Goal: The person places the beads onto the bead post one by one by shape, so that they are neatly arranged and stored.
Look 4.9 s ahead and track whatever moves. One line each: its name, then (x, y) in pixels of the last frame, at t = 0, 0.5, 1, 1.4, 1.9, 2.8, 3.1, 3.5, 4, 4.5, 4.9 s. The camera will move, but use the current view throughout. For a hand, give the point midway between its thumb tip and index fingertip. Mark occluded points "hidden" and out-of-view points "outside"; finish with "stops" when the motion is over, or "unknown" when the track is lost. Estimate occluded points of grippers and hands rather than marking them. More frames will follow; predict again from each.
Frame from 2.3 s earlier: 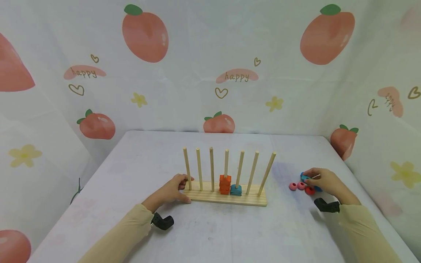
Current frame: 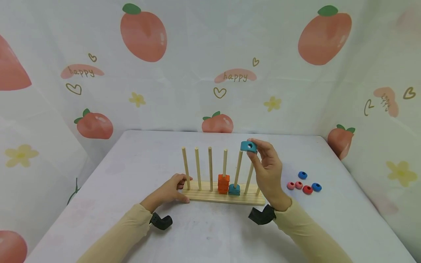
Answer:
teal wooden block bead: (248, 147) (245, 148) (244, 148) (242, 148) (241, 151) (240, 159) (238, 169) (237, 177) (235, 183) stops
right hand: (249, 147) (246, 147) (243, 147) (242, 148) (240, 152) (240, 161) (238, 170) (236, 179) (236, 184) stops

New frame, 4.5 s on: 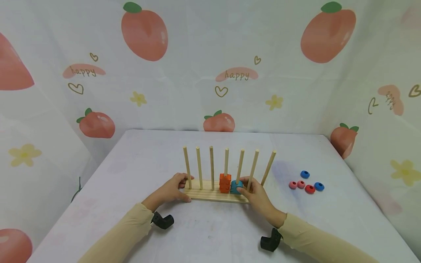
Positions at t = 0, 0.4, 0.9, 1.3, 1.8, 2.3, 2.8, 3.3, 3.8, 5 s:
round blue bead: (305, 175) (305, 175) (305, 175) (305, 175) (305, 175) (305, 175) (305, 175) (305, 175) (304, 173) (290, 144)
right hand: (237, 186) (237, 186) (237, 185) (243, 192) (254, 201) (280, 181) (298, 168) (304, 167) (301, 174) (287, 143)

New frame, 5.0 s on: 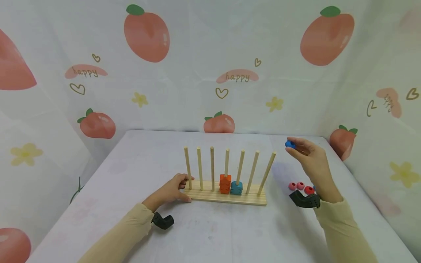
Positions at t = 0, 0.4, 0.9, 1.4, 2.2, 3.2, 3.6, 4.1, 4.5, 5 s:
round blue bead: (290, 145) (279, 140) (258, 145) (255, 148) (254, 146) (255, 147) (264, 140) (259, 145) (259, 150) (255, 160)
right hand: (287, 144) (277, 141) (257, 145) (251, 147) (250, 145) (251, 145) (259, 138) (256, 146) (256, 150) (250, 163)

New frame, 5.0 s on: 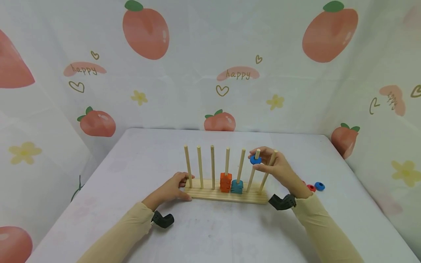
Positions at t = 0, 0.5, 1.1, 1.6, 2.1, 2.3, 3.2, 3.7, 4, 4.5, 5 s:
round blue bead: (256, 159) (252, 178) (249, 188) stops
right hand: (250, 162) (247, 181) (246, 191) (245, 193) (246, 193) (246, 192) (296, 172) (320, 173) (319, 179) (319, 186) (319, 188)

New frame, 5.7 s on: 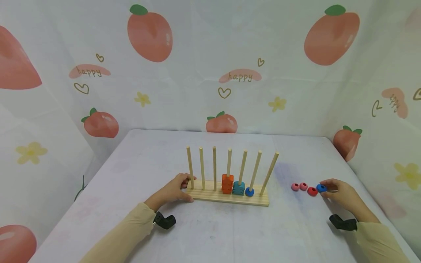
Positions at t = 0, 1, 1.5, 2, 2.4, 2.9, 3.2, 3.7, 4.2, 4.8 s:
round blue bead: (322, 188) (297, 157) (288, 144) (270, 145) (262, 149) (260, 150) (260, 149) (259, 154) (255, 170) (251, 188)
right hand: (321, 190) (296, 159) (286, 146) (268, 147) (260, 151) (257, 152) (257, 151) (257, 154) (251, 173) (248, 191)

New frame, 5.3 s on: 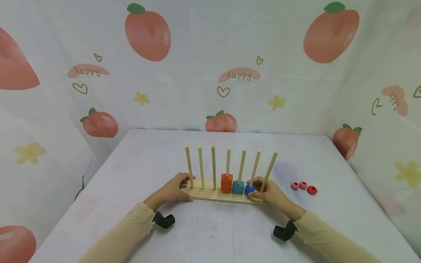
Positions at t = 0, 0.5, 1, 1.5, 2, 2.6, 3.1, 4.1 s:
round red bead: (312, 190) (312, 190) (312, 190) (312, 190) (312, 190) (312, 190) (313, 188) (299, 153)
right hand: (246, 190) (255, 182) (284, 171) (308, 173) (310, 184) (308, 189) (309, 189) (295, 152)

